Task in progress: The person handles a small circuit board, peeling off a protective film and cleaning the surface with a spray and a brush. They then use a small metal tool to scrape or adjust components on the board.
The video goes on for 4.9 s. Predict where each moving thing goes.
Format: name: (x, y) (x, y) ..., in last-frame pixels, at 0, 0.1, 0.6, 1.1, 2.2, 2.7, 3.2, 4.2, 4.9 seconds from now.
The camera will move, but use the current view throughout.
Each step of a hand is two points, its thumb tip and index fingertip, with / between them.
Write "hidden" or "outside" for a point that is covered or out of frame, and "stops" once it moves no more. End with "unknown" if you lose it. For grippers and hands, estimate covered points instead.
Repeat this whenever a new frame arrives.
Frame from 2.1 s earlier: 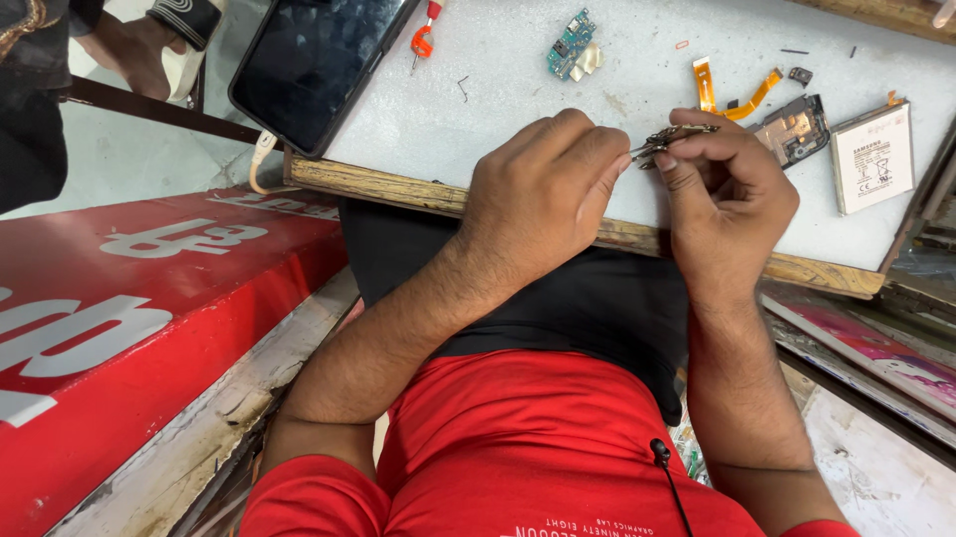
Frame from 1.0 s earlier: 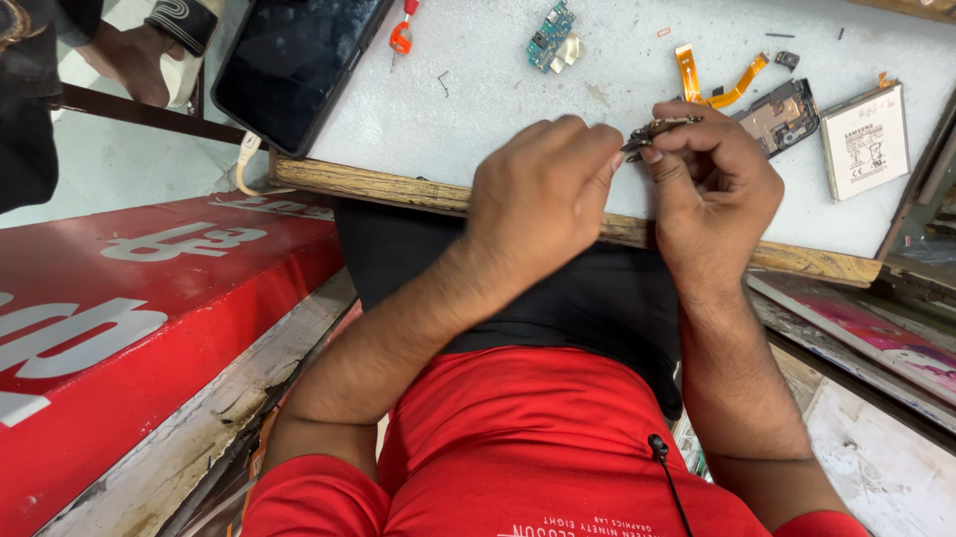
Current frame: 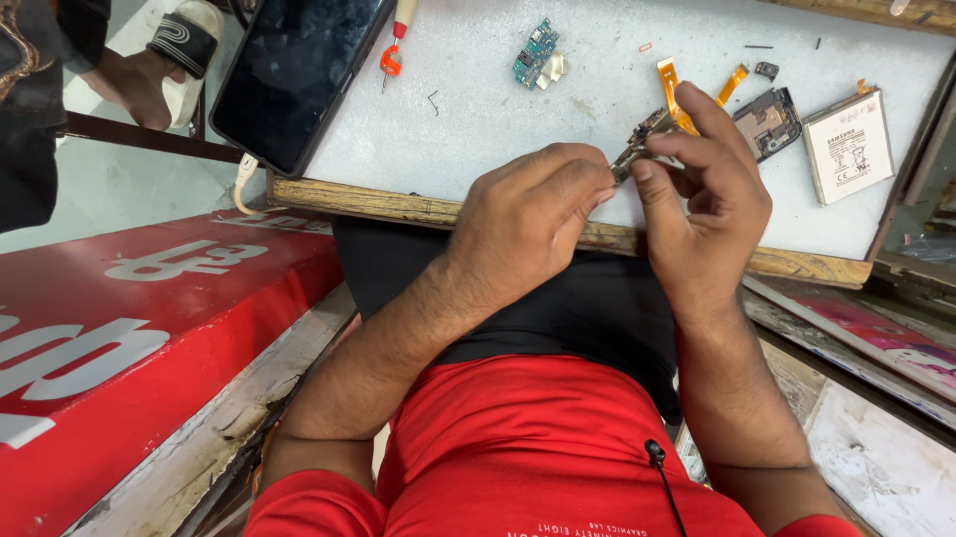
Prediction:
dark phone circuit board: (642, 142) (634, 149) (621, 156) (606, 176) (604, 158) (608, 139) (637, 164) (633, 149) (597, 144)
thin metal blade: (617, 172) (610, 169) (602, 173) hidden hidden hidden (529, 144) stops
yellow protective film: hidden hidden hidden hidden hidden (603, 160) (613, 164) (631, 171) (628, 171)
left hand: (605, 191)/(601, 181) (597, 192)/(595, 185) (591, 188)/(585, 178) (562, 141)/(550, 107) (599, 158)/(591, 158) (586, 151)/(582, 137) (608, 199)/(615, 154) (606, 174)/(611, 140) (567, 175)/(578, 129)
right hand: (639, 157)/(656, 141) (629, 167)/(645, 151) (619, 165)/(632, 163) (607, 178)/(630, 180) (616, 169)/(635, 175) (624, 172)/(642, 167) (621, 190)/(623, 181) (624, 191)/(629, 186) (663, 191)/(674, 181)

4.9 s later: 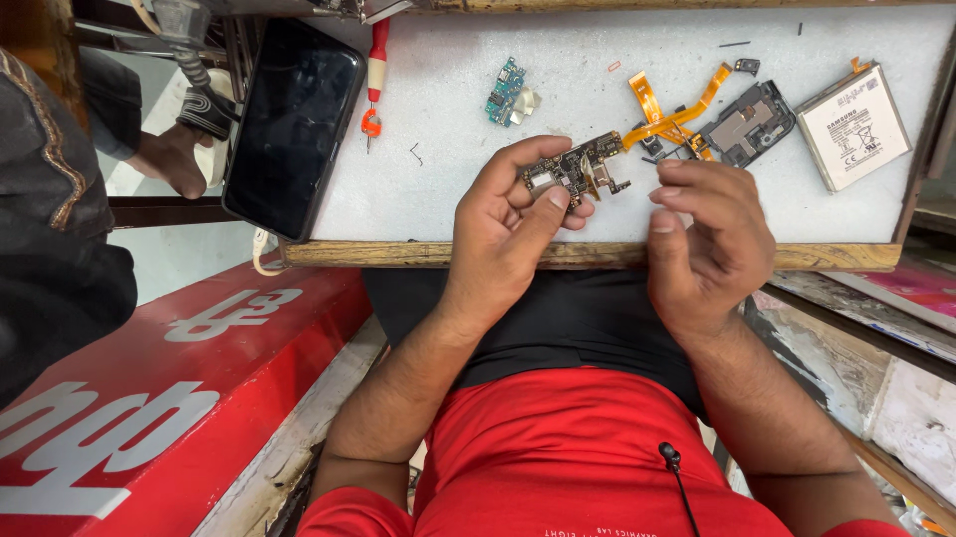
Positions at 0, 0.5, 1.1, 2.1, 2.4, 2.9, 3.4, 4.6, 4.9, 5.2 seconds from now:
dark phone circuit board: (577, 167) (595, 181) (584, 169) (565, 184) (565, 184) (565, 184) (565, 184) (633, 188) (603, 161) (612, 172)
yellow protective film: (618, 182) (615, 183) (686, 152) (602, 210) (609, 216) (582, 116) (554, 69) stops
left hand: (560, 192)/(564, 145) (581, 206)/(584, 160) (573, 193)/(577, 145) (590, 220)/(584, 201) (598, 226)/(589, 219) (566, 115)/(566, 81) (520, 188)/(514, 143) (629, 260)/(585, 205) (627, 230)/(621, 186) (612, 228)/(594, 142)
right hand: (656, 198)/(665, 188) (604, 208)/(641, 184) (690, 158)/(692, 152) (613, 217)/(618, 203) (620, 218)/(625, 212) (698, 170)/(700, 127) (690, 179)/(686, 157) (676, 218)/(680, 164) (656, 209)/(665, 151) (654, 191)/(669, 158)

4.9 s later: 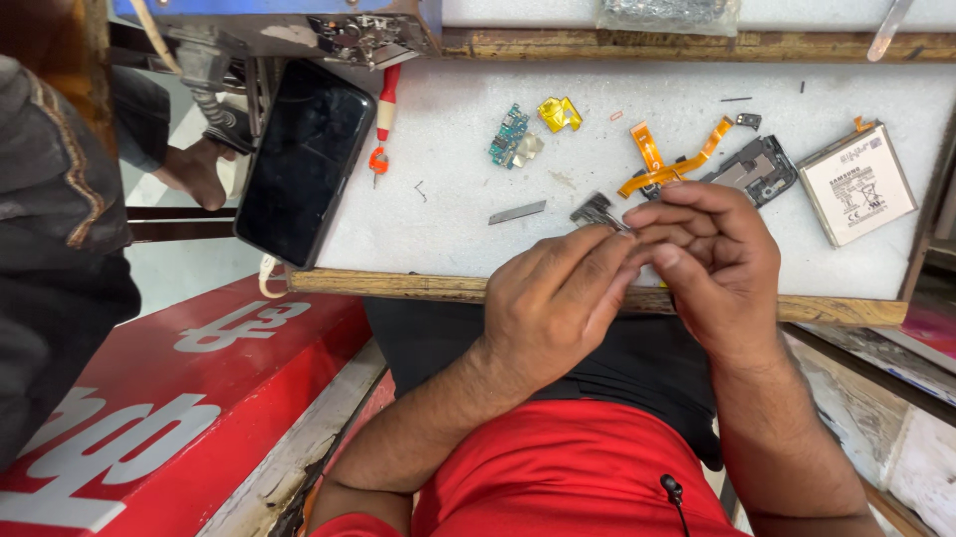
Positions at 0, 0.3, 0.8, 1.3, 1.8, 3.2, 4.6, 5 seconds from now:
dark phone circuit board: (600, 215) (610, 224) (623, 221) (618, 211) stops
thin metal blade: (517, 213) (517, 213) (527, 211) (536, 209) (595, 233) (605, 228) stops
left hand: (630, 271)/(623, 229) (615, 266)/(599, 185) (598, 260)/(569, 184) (530, 222)/(528, 204) (586, 246)/(583, 232) (592, 241)/(597, 221) stops
right hand: (660, 250)/(671, 193) (660, 231)/(675, 200) (675, 204)/(648, 133) (641, 218)/(638, 143) (634, 227)/(646, 136) (630, 234)/(649, 138) (631, 232)/(651, 133) (636, 232)/(659, 134)

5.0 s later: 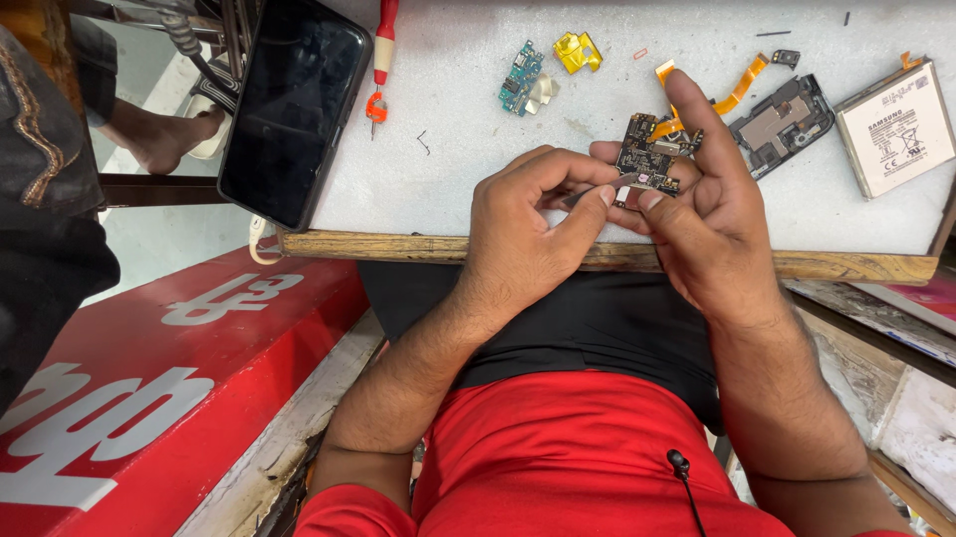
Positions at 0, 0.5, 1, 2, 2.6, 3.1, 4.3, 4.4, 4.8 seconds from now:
dark phone circuit board: (653, 157) (653, 157) (662, 159) (660, 156) (651, 148) (663, 147) (664, 171) stops
thin metal blade: (621, 180) (625, 183) (625, 197) hidden (406, 141) stops
clear spray bottle: hidden hidden hidden hidden hidden hidden (565, 223) (572, 215) (585, 193)
left hand: (603, 191)/(610, 175) (613, 194)/(618, 175) (612, 205)/(617, 185) (211, 135)/(194, 124) outside unknown
right hand: (650, 190)/(677, 81) (652, 190)/(693, 78) (649, 195)/(712, 78) (676, 177)/(703, 74) (672, 147)/(675, 100) (765, 102)/(677, 60) (797, 129)/(675, 73) stops

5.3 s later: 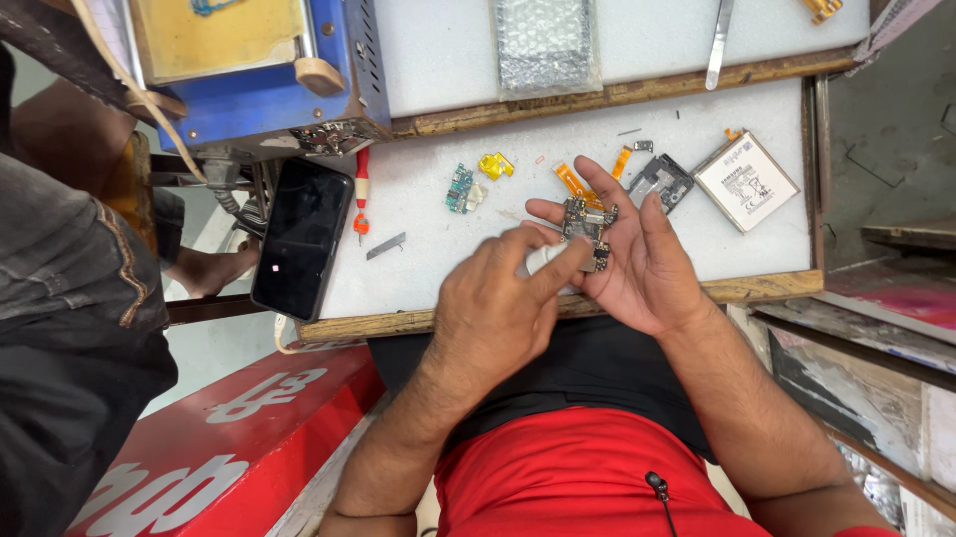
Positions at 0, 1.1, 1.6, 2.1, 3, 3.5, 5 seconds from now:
dark phone circuit board: (587, 231) (598, 238) (628, 238) (640, 231) (638, 226) (645, 219) (633, 231)
clear spray bottle: (541, 261) hidden outside stops
white toothbrush: hidden hidden hidden hidden (592, 273) (598, 269) (468, 177)
left hand: (553, 288)/(585, 241) outside unknown
right hand: (660, 190)/(579, 164) (651, 182)/(575, 185) (674, 171)/(614, 201) (689, 166)/(625, 168) (696, 174)/(659, 143) (701, 163)/(659, 133) (689, 177)/(627, 178)

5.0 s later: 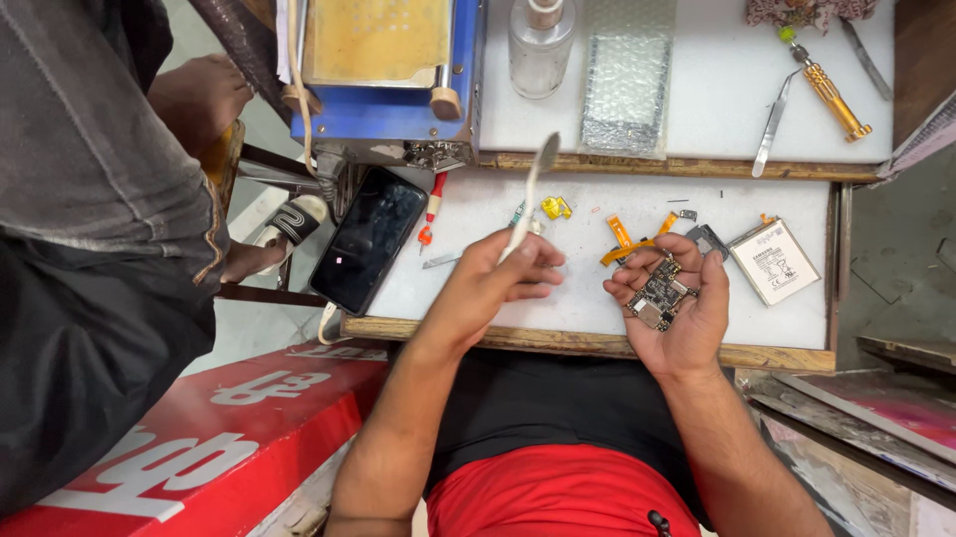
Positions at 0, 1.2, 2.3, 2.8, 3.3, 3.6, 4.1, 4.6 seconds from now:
dark phone circuit board: (662, 292) (647, 287) (676, 278) (669, 282) (670, 281) (683, 284) (690, 282) (691, 285)
white toothbrush: (524, 216) (614, 331) (655, 335) (651, 324) (641, 304) (655, 328) (657, 333) (642, 333)
left hand: (523, 243)/(540, 250) (593, 373)/(617, 320) (645, 390)/(648, 323) (646, 385)/(649, 325) (640, 378)/(643, 316) (645, 387)/(646, 323) (646, 383)/(650, 322) (630, 377)/(643, 318)
right hand: (720, 253)/(664, 244) (703, 245)/(666, 224) (743, 246)/(710, 224) (743, 247)/(713, 214) (740, 253)/(713, 211) (755, 250)/(731, 204) (758, 244)/(729, 198) (746, 231)/(700, 186)

